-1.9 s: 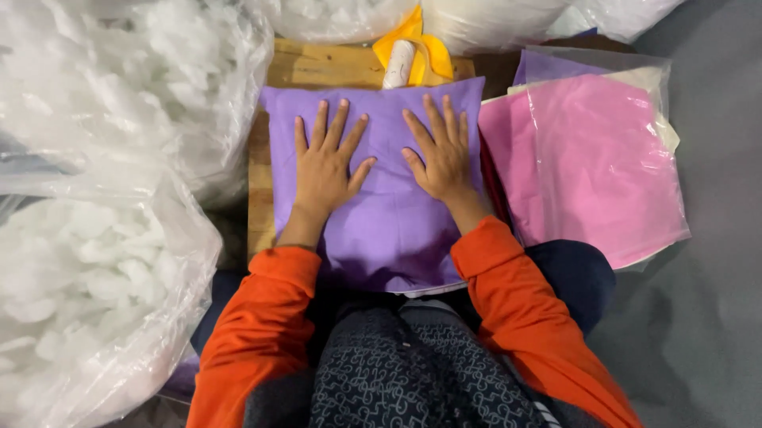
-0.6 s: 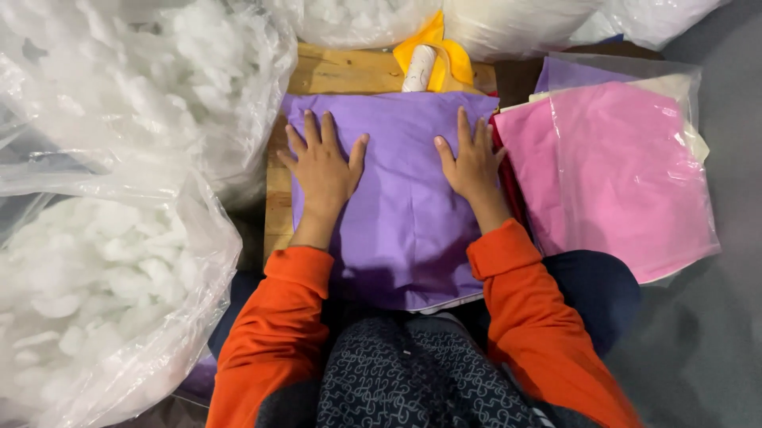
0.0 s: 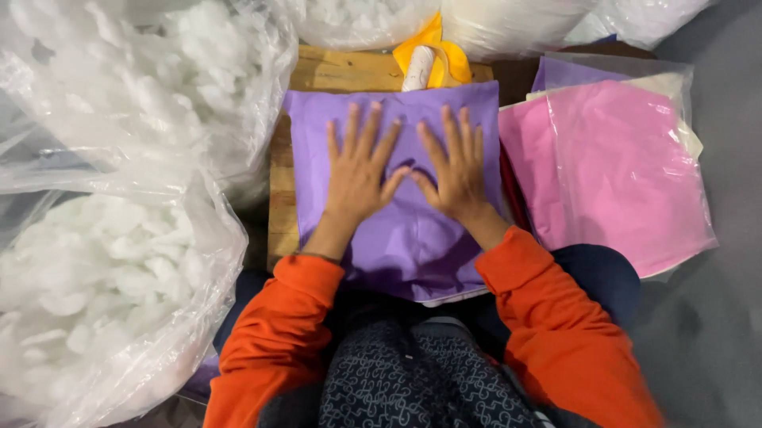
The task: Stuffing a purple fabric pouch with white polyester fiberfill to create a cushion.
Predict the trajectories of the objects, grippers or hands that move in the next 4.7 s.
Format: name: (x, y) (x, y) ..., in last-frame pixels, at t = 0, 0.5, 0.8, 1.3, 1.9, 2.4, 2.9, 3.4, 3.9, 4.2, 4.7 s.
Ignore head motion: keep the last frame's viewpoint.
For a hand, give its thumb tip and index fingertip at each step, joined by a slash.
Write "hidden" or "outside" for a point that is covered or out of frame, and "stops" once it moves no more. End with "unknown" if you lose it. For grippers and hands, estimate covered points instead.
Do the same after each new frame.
purple fabric pouch: (395, 194) (402, 185) (414, 175) (445, 143) (386, 179) (386, 172) (390, 169) (398, 176) stops
left hand: (413, 168)/(400, 121) (351, 138)/(311, 114) (349, 128)/(327, 127) (297, 97)/(311, 91) (396, 158)/(389, 123) (357, 127)/(322, 97) (396, 151)/(378, 109) (358, 181)/(325, 147) (410, 159)/(413, 114) (382, 133)/(364, 97) (400, 148)/(398, 104)
right hand: (405, 172)/(420, 125) (457, 227)/(489, 212) (490, 174)/(473, 148) (387, 129)/(373, 108) (410, 168)/(404, 130) (439, 127)/(449, 94) (418, 166)/(434, 123) (421, 178)/(419, 167) (406, 140)/(411, 99) (402, 151)/(400, 114) (454, 118)/(473, 83)

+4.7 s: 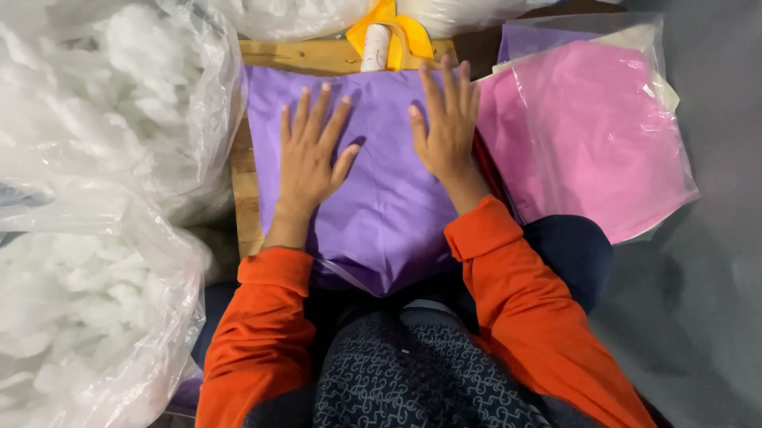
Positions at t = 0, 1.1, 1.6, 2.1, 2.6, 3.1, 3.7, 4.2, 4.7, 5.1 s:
purple fabric pouch: (363, 176) (361, 163) (364, 170) (364, 163) (364, 164) (367, 171) (367, 152) (426, 91) (404, 112) (408, 135)
left hand: (358, 145)/(348, 99) (348, 153)/(302, 113) (299, 135)/(251, 103) (359, 175)/(354, 159) (374, 234)/(366, 207) (343, 207)/(344, 190) (253, 173)/(261, 177) (241, 181)/(165, 81) (162, 169)/(188, 166) (462, 235)/(477, 189)
right hand: (411, 105)/(424, 66) (409, 149)/(426, 110) (408, 189)/(409, 152) (370, 256)/(370, 252) (390, 231)/(385, 233) (409, 175)/(407, 152) (470, 173)/(497, 161) (526, 147)/(631, 3) (563, 109)/(581, 5) (520, 120)/(473, 67)

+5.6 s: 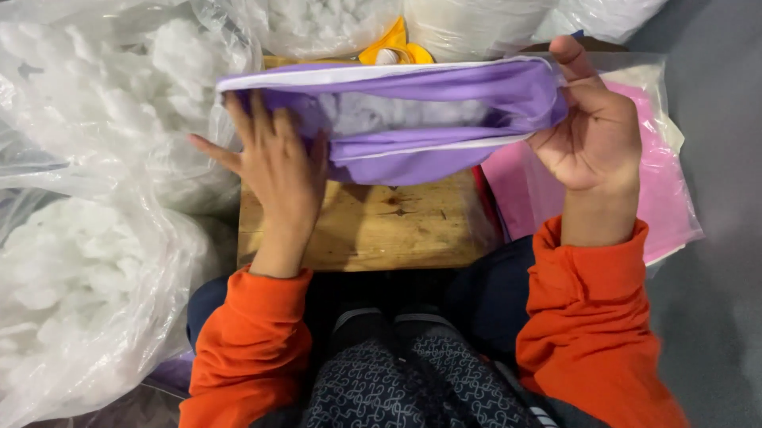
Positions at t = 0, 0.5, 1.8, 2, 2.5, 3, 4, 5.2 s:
purple fabric pouch: (393, 119) (377, 144) (374, 135) (374, 151) (368, 130) (375, 139) (397, 171) (375, 171)
left hand: (320, 140)/(288, 127) (270, 130)/(245, 64) (193, 109)/(207, 110) (262, 116)/(272, 104) (218, 109)/(191, 63) (277, 121)/(271, 94) (304, 138)/(296, 139) (368, 173)/(379, 163)
right hand: (554, 91)/(557, 49) (525, 116)/(502, 79) (567, 120)/(599, 138) (484, 121)/(466, 129) (505, 103)/(513, 75) (469, 122)/(473, 111) (499, 133)/(495, 118) (405, 232)/(376, 192)

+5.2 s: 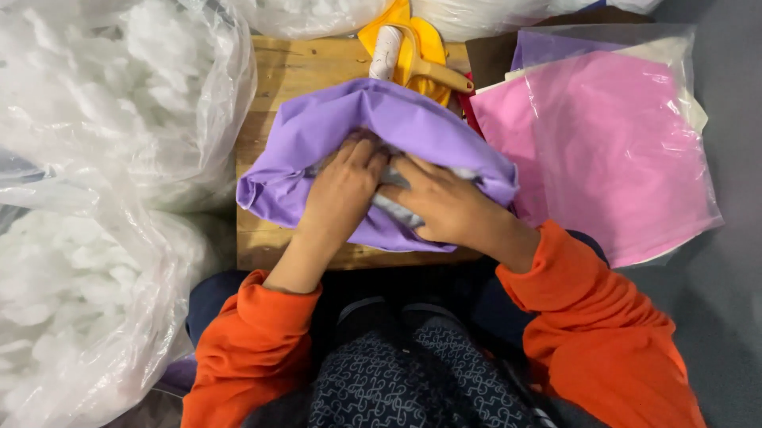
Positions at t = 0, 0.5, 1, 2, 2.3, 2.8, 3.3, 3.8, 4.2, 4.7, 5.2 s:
purple fabric pouch: (379, 164) (378, 148) (379, 150) (385, 142) (382, 132) (374, 133) (381, 136) stops
handful of white fiberfill: hidden hidden hidden hidden hidden hidden hidden (96, 301) (95, 299) outside (293, 140)
left hand: (372, 168)/(384, 156) (357, 181)/(363, 152) (333, 188)/(324, 137) (382, 170)/(379, 143) (298, 139)/(248, 94) (290, 149)/(259, 105) (156, 189)/(84, 157) (158, 335)/(20, 308) (136, 318)/(20, 294) (71, 401)/outside (327, 149)/(290, 119)
right hand: (413, 231)/(381, 190) (459, 161)/(462, 167) (429, 178)/(433, 172) (403, 150)/(401, 144) (425, 148)/(430, 126) (428, 132)/(428, 113) (272, 228)/(266, 237) (159, 309)/(47, 284) (122, 291)/(84, 298) outside (332, 195)/(331, 166)

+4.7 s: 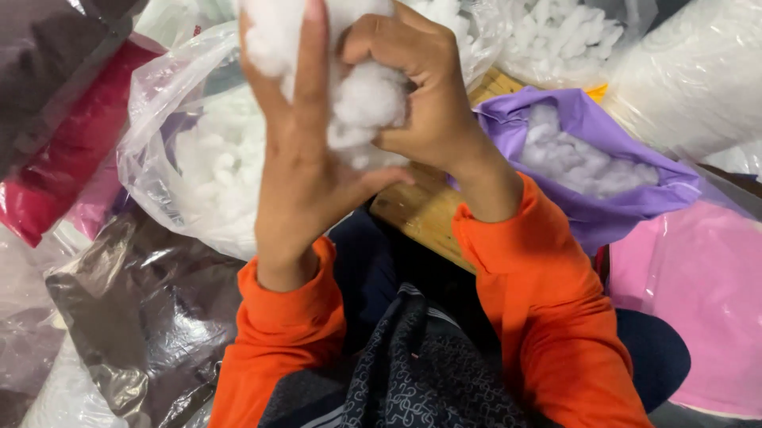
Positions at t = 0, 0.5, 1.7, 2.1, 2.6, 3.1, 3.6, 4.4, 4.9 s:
handful of white fiberfill: (333, 71) (606, 117) (574, 129) (567, 119) (544, 135) (525, 167) (542, 170) (527, 173) (534, 157)
left hand: (414, 185)/(303, 25) (621, 135)/(610, 104) (602, 132)/(613, 108) (603, 140)/(611, 117) (555, 151)/(555, 140) (564, 159)/(553, 169) (528, 173)/(539, 164) (526, 170)/(542, 167) (528, 164)/(533, 157)
right hand: (340, 103)/(355, 86) (597, 168)/(626, 145) (602, 183)/(623, 159) (600, 155)/(596, 140) unknown

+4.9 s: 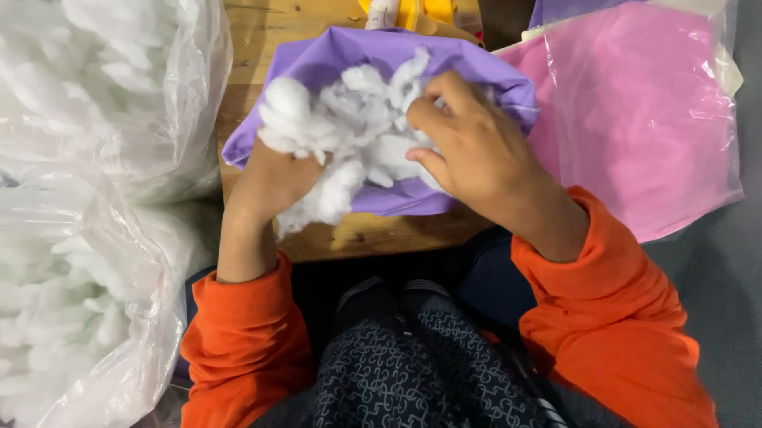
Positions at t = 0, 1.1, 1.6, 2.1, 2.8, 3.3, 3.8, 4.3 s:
handful of white fiberfill: (336, 137) (345, 116) (354, 114) (361, 97) (412, 76) (411, 81) (400, 115) (391, 72)
left hand: (336, 146)/(339, 133) (347, 114)/(344, 89) (347, 110)/(352, 84) (319, 106)/(310, 81) (305, 115)/(303, 65) (283, 119)/(293, 105) (369, 139)/(377, 102) (387, 142)/(381, 55)
right hand: (410, 157)/(420, 127) (414, 115)/(422, 93) (378, 172)/(381, 111) (446, 85)/(499, 18) (436, 71)/(461, 55) (462, 66)/(465, 53) (405, 111)/(405, 101) (418, 119)/(407, 59)

